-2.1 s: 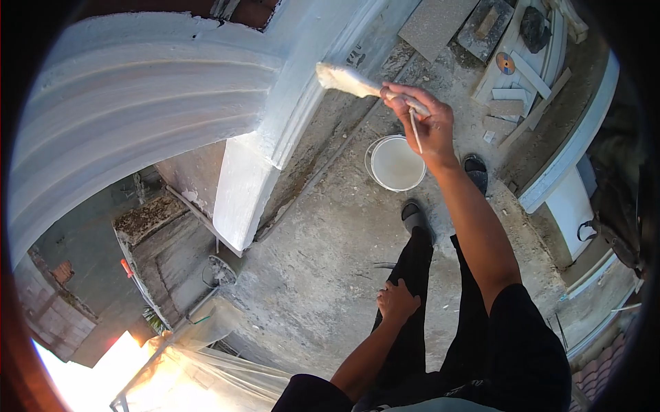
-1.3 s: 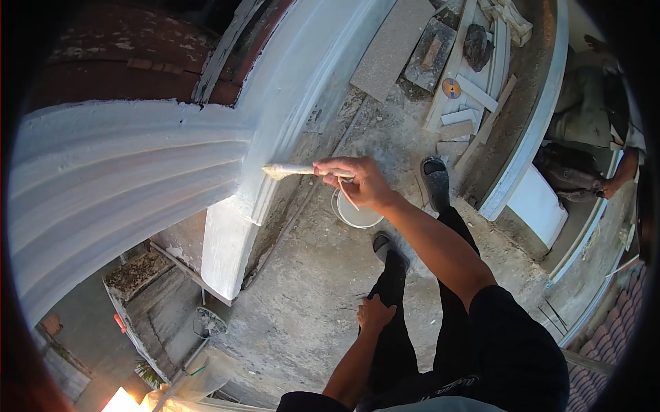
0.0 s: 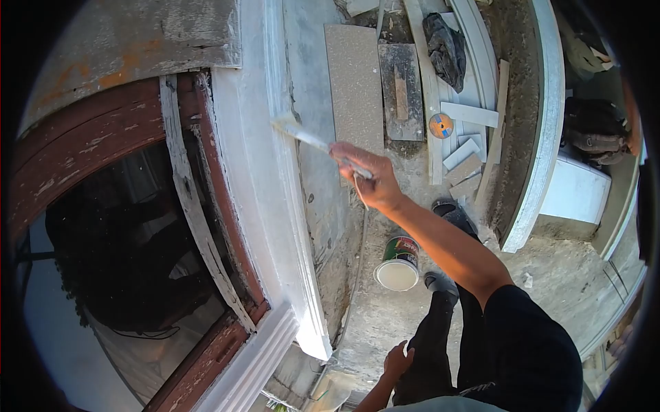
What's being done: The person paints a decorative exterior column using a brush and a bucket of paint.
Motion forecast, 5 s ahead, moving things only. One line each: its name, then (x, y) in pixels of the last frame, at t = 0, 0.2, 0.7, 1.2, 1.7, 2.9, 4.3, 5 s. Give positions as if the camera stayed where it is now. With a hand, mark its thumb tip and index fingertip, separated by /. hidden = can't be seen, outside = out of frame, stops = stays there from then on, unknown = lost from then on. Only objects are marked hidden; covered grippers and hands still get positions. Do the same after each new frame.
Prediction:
white paintbrush: (318, 143) (349, 116) (333, 121) (316, 7) (333, 187) (336, 273) hidden (393, 276)
left hand: (413, 348)/(404, 341) (406, 354)/(398, 346) (401, 360)/(393, 353) (399, 360)/(392, 353) (409, 356)/(403, 349) (428, 350)/(416, 337) (433, 366)/(423, 353) (433, 366)/(423, 353)
right hand: (340, 162)/(335, 142) (379, 137)/(370, 119) (361, 126)/(348, 122) (328, 14)/(324, 15) (348, 205)/(344, 191) (347, 284)/(344, 274) (384, 289)/(382, 286) (397, 280)/(396, 275)

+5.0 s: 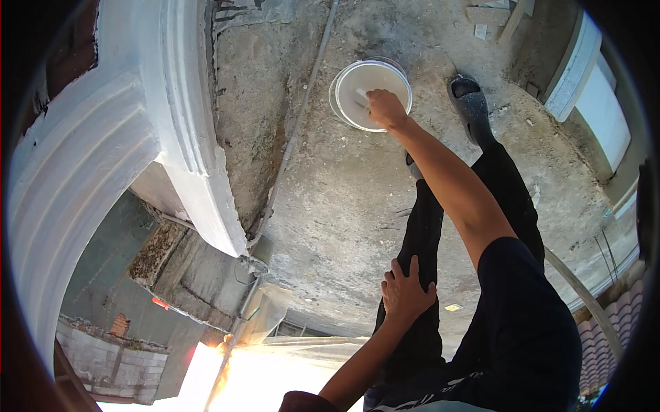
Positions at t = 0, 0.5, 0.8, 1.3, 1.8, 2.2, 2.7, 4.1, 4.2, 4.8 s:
white paintbrush: (365, 100) (360, 99) (379, 98) (358, 106) (371, 107) outside hidden hidden hidden hidden
left hand: (429, 286)/(411, 257) (430, 288)/(413, 260) (432, 288)/(415, 260) (436, 287)/(417, 259) (448, 283)/(425, 254) (454, 248)/(423, 215) outside unknown
right hand: (372, 107)/(370, 101) (374, 99)/(369, 98) (397, 103)/(392, 102) (373, 117)/(363, 113) (389, 115)/(381, 121) outside/(459, 10) unknown

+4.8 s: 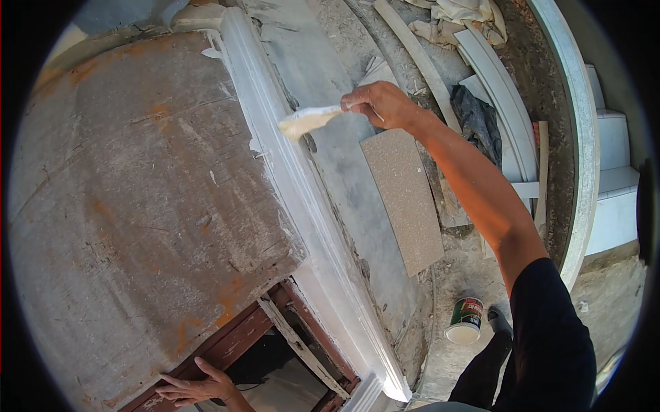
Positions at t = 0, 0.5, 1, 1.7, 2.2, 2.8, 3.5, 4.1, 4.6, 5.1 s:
white paintbrush: (320, 116) (262, 19) (324, 125) (344, 191) (356, 235) (313, 137) (343, 179) (403, 298) (388, 306) (370, 266)
right hand: (359, 108)/(344, 105) (275, 23)/(270, 17) (358, 122)/(344, 118) (290, 35)/(284, 32) (393, 252)/(377, 237) (357, 164)/(341, 149) (379, 201)/(365, 185) (427, 307)/(421, 300) (405, 317)/(399, 310) (390, 284)/(382, 272)

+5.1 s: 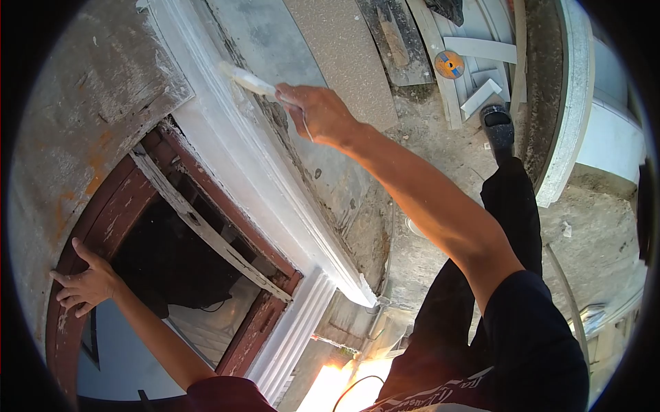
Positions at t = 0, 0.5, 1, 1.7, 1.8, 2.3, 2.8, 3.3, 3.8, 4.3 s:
white paintbrush: (260, 87) (297, 100) (320, 185) (289, 137) (322, 189) hidden hidden hidden (202, 51) hidden
right hand: (294, 113)/(280, 94) (326, 131)/(314, 111) (354, 184)/(335, 177) (317, 156)/(305, 141) (344, 197)/(334, 182) outside unknown

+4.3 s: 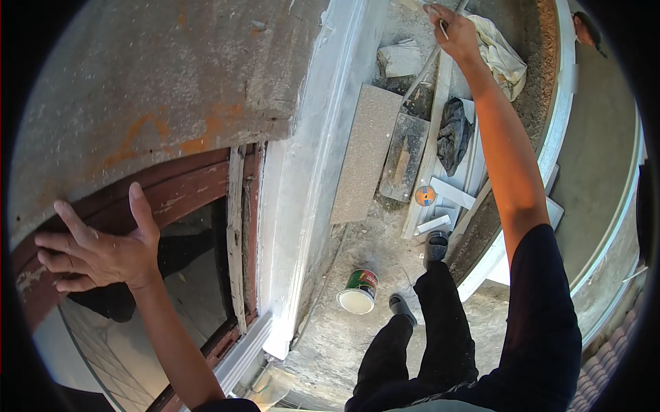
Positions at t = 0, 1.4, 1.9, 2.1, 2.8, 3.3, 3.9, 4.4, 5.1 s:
white paintbrush: (419, 5) (314, 333) (347, 317) (359, 316) (358, 331) (364, 333) (364, 330) (368, 326) (368, 326)
left hand: (139, 183)/(60, 192) (331, 342)/(340, 334) (359, 320)/(361, 314) (369, 317)/(374, 314) (363, 339)/(366, 338) (368, 341)/(371, 340) (366, 337)/(371, 338) (373, 333)/(375, 334) (372, 333)/(373, 333)
right hand: (438, 24)/(421, 7) (333, 341)/(323, 337) (404, 252)/(401, 244) (426, 193)/(438, 196) (551, 223)/(550, 216) (562, 219)/(561, 214) (560, 210)/(560, 205) (562, 212)/(563, 206) (567, 214)/(569, 207)

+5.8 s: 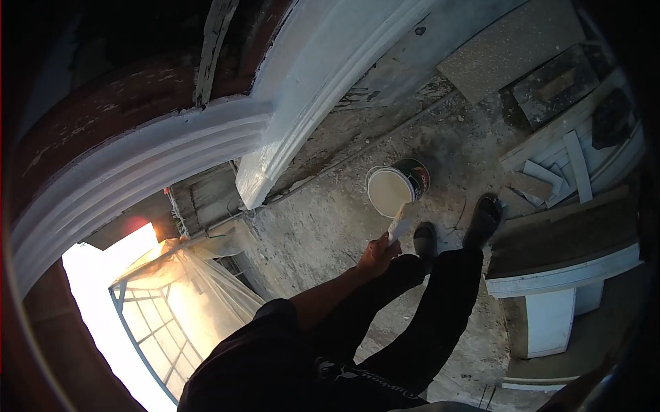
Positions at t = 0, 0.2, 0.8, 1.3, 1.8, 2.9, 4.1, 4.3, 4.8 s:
white paintbrush: (396, 229) (399, 228) (465, 199) (304, 164) (432, 1) (256, 206) (371, 213) (386, 195) (388, 196)
left hand: (397, 244)/(394, 242) (400, 245)/(396, 241) (467, 228)/(482, 212) (388, 292)/(391, 277) (361, 317)/(356, 300) (356, 318)/(353, 302) (357, 315)/(354, 307) (360, 316)/(357, 307) (363, 317)/(359, 309)

